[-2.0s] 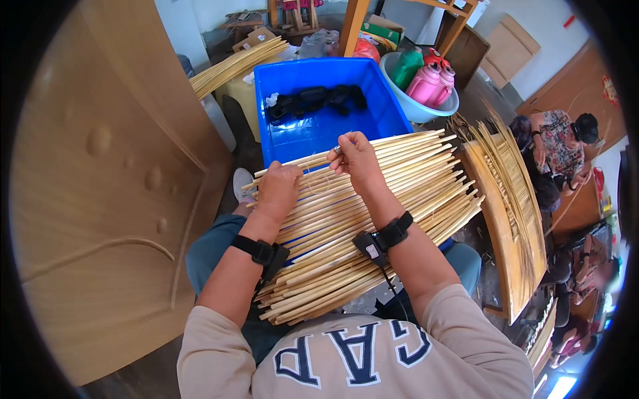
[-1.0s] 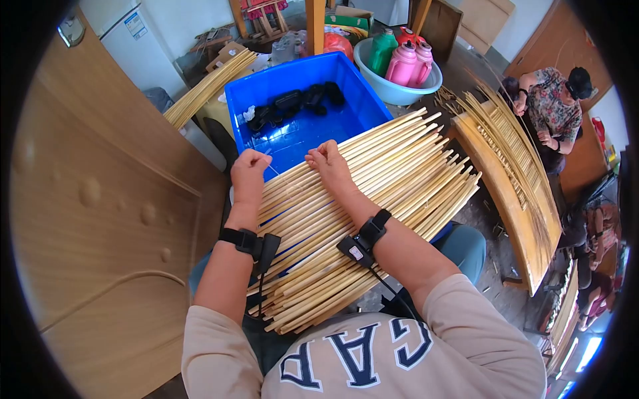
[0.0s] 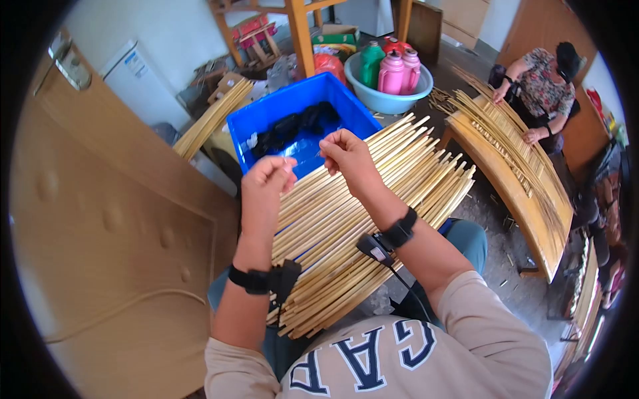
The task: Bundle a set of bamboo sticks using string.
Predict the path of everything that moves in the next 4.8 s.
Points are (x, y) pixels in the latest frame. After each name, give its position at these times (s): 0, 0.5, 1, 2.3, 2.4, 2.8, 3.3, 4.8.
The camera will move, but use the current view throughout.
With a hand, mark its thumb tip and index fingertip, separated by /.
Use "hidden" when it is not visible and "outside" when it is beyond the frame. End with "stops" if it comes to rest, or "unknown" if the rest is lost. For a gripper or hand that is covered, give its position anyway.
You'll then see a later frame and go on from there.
thin white string: (305, 161) (348, 178) (352, 180) (341, 186) (340, 189) (341, 194) stops
metal needle: (296, 160) (351, 177) (359, 178) (343, 187) (342, 191) (341, 195) hidden hidden
left hand: (287, 163)/(293, 161) (347, 178)/(350, 177) (349, 183)/(349, 183) (331, 185)/(333, 184) (331, 186)/(333, 186) (332, 189)/(335, 191) stops
right hand: (321, 144)/(325, 144) (356, 178)/(357, 177) (357, 181)/(357, 177) (346, 190)/(346, 194) (343, 197)/(344, 197) (342, 202)/(344, 202) stops

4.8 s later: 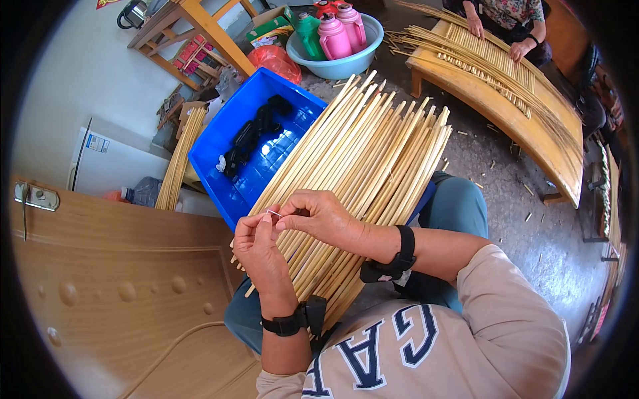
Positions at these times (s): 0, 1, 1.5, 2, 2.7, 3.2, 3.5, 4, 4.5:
bunch of bamboo sticks: (341, 190) (341, 190) (341, 190) (341, 190) (341, 190) (341, 190) (341, 190) (349, 205) (348, 206)
thin white string: (274, 213) (274, 214) (275, 216) (275, 217) (273, 224) (253, 236) (253, 227) (257, 223) (262, 222)
metal needle: hidden hidden hidden hidden (273, 223) (246, 217) (254, 190) (250, 195) (254, 199)
right hand: (280, 224)/(285, 218) (280, 221)/(284, 218) (281, 223)/(286, 220) (282, 226)/(285, 221) (284, 220)/(284, 216) (248, 211)/(253, 210) (252, 201)/(256, 202) (252, 198)/(253, 200) (256, 199)/(258, 203)

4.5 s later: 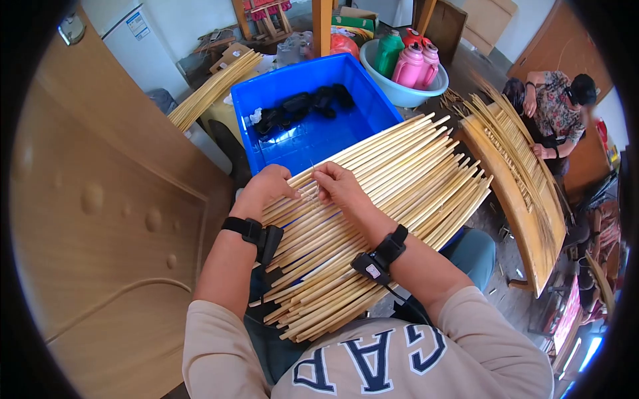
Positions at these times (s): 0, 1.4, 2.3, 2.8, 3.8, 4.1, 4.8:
left hand: (295, 194)/(288, 184) (290, 187)/(293, 177) (293, 191)/(296, 180) (290, 182)/(288, 172) (294, 187)/(292, 182) stops
right hand: (315, 169)/(313, 174) (310, 198)/(308, 201) (309, 196)/(309, 198) (309, 194)/(309, 197) (309, 191)/(311, 190) (309, 188)/(312, 190) (322, 169)/(325, 169)

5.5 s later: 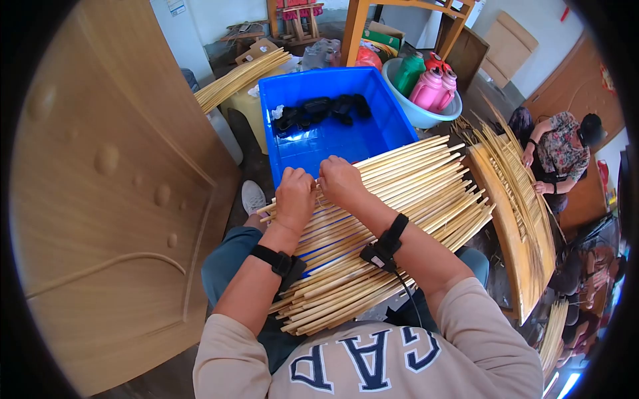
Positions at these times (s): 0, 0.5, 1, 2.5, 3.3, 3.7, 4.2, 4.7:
thin white string: (321, 202) (321, 199) (319, 200) (340, 188) (323, 196) (320, 200) stops
metal needle: hidden hidden hidden (371, 149) (328, 182) hidden hidden hidden
left hand: (313, 188)/(312, 184) (312, 190)/(308, 184) (311, 190)/(309, 186) (306, 188)/(305, 173) (311, 189)/(303, 184) stops
right hand: (319, 177)/(324, 174) (315, 177)/(319, 173) (316, 175)/(319, 172) (371, 145)/(367, 149) (331, 179)/(331, 181) (328, 188)/(327, 189) (329, 194)/(326, 195) (329, 195)/(328, 196)

